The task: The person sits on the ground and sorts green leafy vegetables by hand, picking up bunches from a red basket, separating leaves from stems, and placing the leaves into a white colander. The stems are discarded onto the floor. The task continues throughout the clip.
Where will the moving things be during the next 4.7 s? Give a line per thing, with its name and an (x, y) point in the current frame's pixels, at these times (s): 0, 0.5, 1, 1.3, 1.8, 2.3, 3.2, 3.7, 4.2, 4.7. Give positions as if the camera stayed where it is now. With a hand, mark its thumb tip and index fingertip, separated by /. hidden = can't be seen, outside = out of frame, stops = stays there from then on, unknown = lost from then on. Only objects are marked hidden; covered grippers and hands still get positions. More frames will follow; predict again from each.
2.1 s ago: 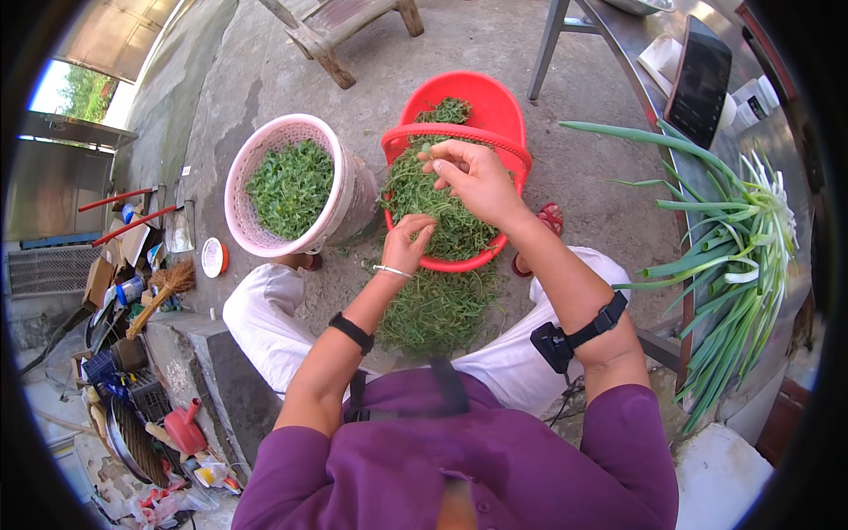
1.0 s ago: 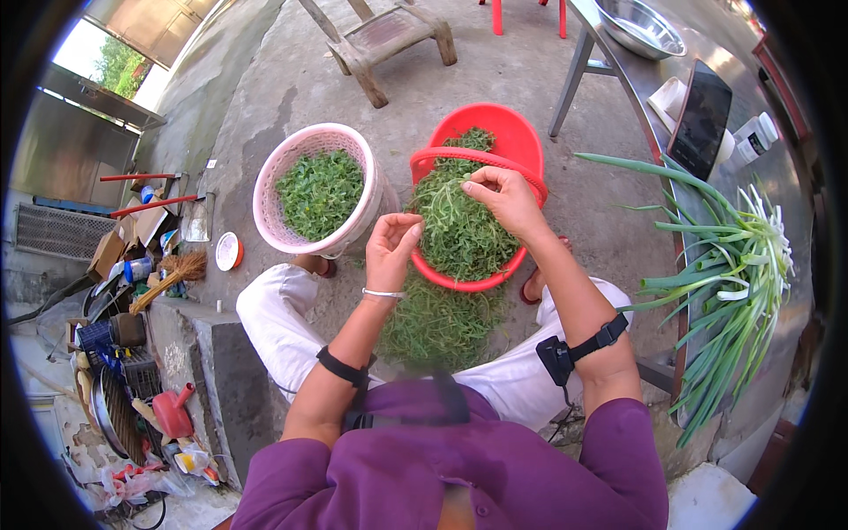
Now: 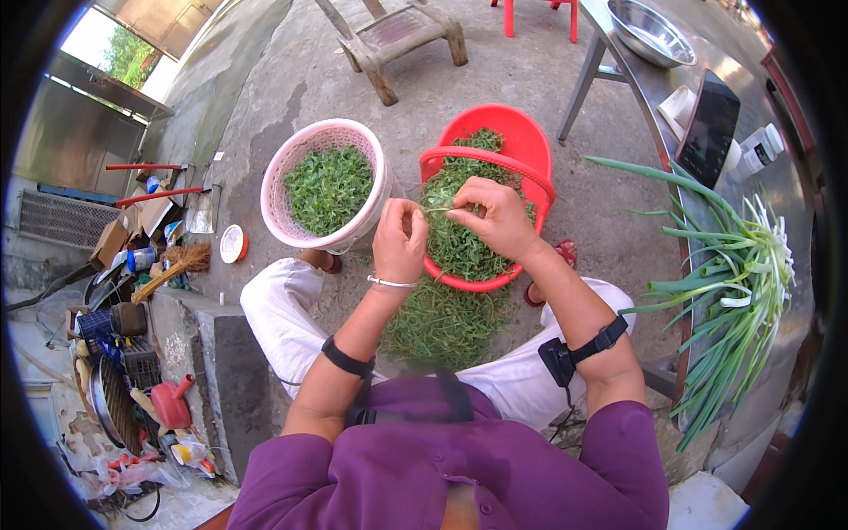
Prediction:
leafy green sprig bunch: (440, 209) (442, 203) (443, 213) (443, 215) (434, 218) (437, 216) (439, 215) (436, 208) (440, 217) (440, 232)
left hand: (416, 211)/(414, 212) (397, 205)/(402, 200) (427, 220)/(432, 217) (434, 225)/(441, 228) (419, 215)/(421, 221) (423, 222)/(430, 231) (432, 225)/(427, 221) (376, 203)/(379, 212) (425, 226)/(431, 223) (429, 235)/(432, 238)
right hand: (456, 212)/(461, 207) (464, 204)/(455, 198) (461, 207)/(451, 201) (454, 212)/(445, 205) (446, 220)/(444, 216) (454, 210)/(453, 209) (451, 208)/(454, 214) (459, 196)/(458, 207) (462, 201)/(464, 211) (452, 213)/(455, 226)

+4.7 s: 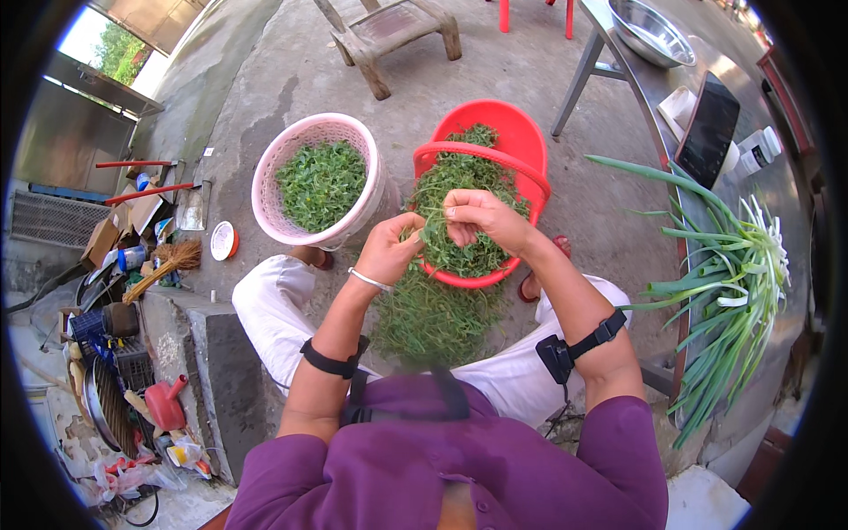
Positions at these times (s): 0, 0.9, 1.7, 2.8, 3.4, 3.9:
thin green sprig: hidden hidden (438, 225) (404, 220) (428, 250) hidden
left hand: (424, 232)/(427, 235) (404, 202)/(403, 201) (440, 223)/(440, 212) (379, 187)/(391, 183) (423, 217)/(431, 218) (460, 241)/(461, 235)
right hand: (448, 210)/(451, 223) (470, 186)/(456, 178) (477, 182)/(466, 173) (448, 265)/(433, 244) (444, 240)/(446, 246) (463, 185)/(460, 190)

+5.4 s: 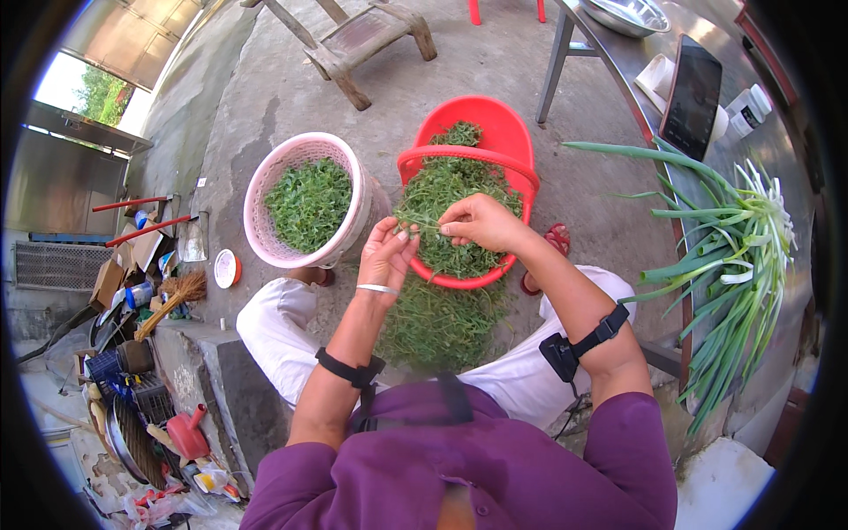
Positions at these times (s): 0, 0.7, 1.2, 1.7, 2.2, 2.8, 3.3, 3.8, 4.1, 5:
thin green sprig: hidden hidden hidden (408, 214) (417, 222) (423, 241) (422, 242) hidden hidden hidden
left hand: (400, 230)/(397, 217) (412, 217)/(410, 210) (338, 221)/(331, 205) (401, 215)/(402, 208) (394, 239)/(403, 233) (422, 247)/(430, 252) (416, 239)/(425, 256) (289, 201)/(267, 183) (326, 231)/(322, 210) (320, 218)/(304, 208)
right hand: (444, 228)/(441, 228) (451, 200)/(450, 201) (447, 290)/(432, 279) (446, 238)/(442, 226) (439, 224)/(436, 226) (442, 237)/(436, 231) (434, 242)/(435, 247) (458, 311)/(440, 296) (454, 298)/(443, 284) (451, 281)/(442, 269)

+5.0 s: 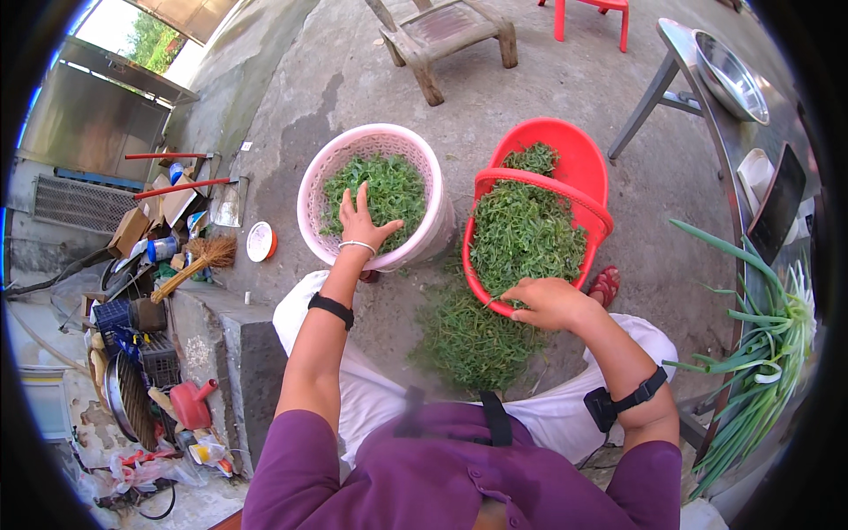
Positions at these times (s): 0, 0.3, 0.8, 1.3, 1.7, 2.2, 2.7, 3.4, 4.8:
left hand: (381, 216)/(366, 202) (370, 192)/(357, 186) (337, 180)/(333, 171) (325, 180)/(325, 163) (360, 191)/(346, 163) (341, 198)/(342, 179) (328, 200)/(336, 187) (336, 214)/(340, 201) (385, 201)/(380, 195)
right hand: (516, 316)/(507, 301) (517, 317)/(508, 298) (517, 313)/(509, 296) (517, 313)/(508, 295) (516, 312)/(508, 294) (522, 307)/(514, 288) (531, 291)/(524, 274) stops

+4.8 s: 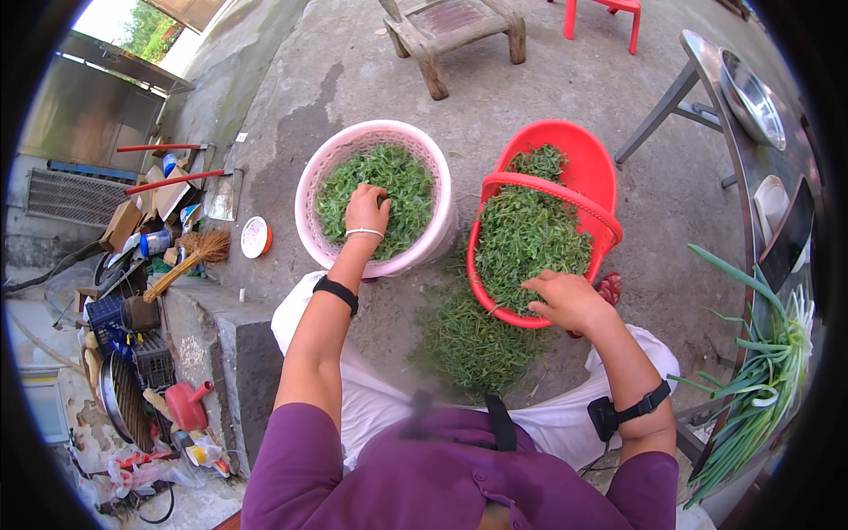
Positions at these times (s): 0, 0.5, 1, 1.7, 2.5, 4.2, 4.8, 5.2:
tangled bunch of green stems: hidden hidden hidden (516, 248) (522, 263) (530, 257) (522, 291) (525, 299)
left hand: (388, 201)/(383, 194) (385, 208)/(384, 206) (508, 244)/(497, 242) (507, 246)/(509, 249) (491, 250)/(500, 256) (534, 287)/(539, 278) (447, 254)/(453, 249) (510, 293)/(515, 277)
right hand: (534, 307)/(529, 288) (563, 246)/(562, 230) (576, 228)/(572, 216) (568, 234)/(565, 221) (567, 256)/(564, 244) (558, 268)/(545, 252) (542, 315)/(538, 307) (535, 328)/(532, 321)

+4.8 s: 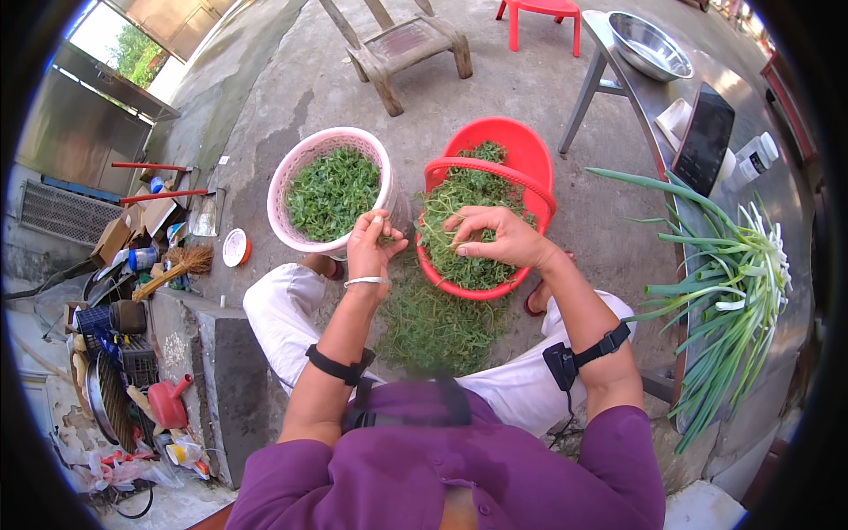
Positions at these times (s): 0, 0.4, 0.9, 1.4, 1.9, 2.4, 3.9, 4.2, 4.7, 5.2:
tangled bunch of green stems: (441, 233) (448, 244) (447, 252) (458, 239) (456, 236) (447, 235) (447, 214) (446, 216) (426, 314) hidden
handful of plucked green leaves: (386, 237) (386, 236) (386, 235) (386, 234) (398, 238) (410, 242) hidden (427, 257) (362, 229) hidden
left hand: (382, 216)/(387, 213) (433, 239)/(437, 226) (425, 233)/(422, 228) (382, 209)/(389, 213) (433, 234)/(440, 237) (402, 215)/(410, 225) (448, 239)/(453, 239) (428, 236)/(433, 237) (345, 203)/(352, 210) (391, 204)/(390, 196)
right hand: (462, 253)/(459, 247) (460, 269)/(458, 265) (459, 263)/(457, 259) (473, 207)/(466, 212) (475, 204)/(467, 207) (465, 205)/(459, 212) (468, 197)/(459, 198) (466, 197)/(459, 198) (452, 314)/(426, 288) (478, 185)/(467, 181)

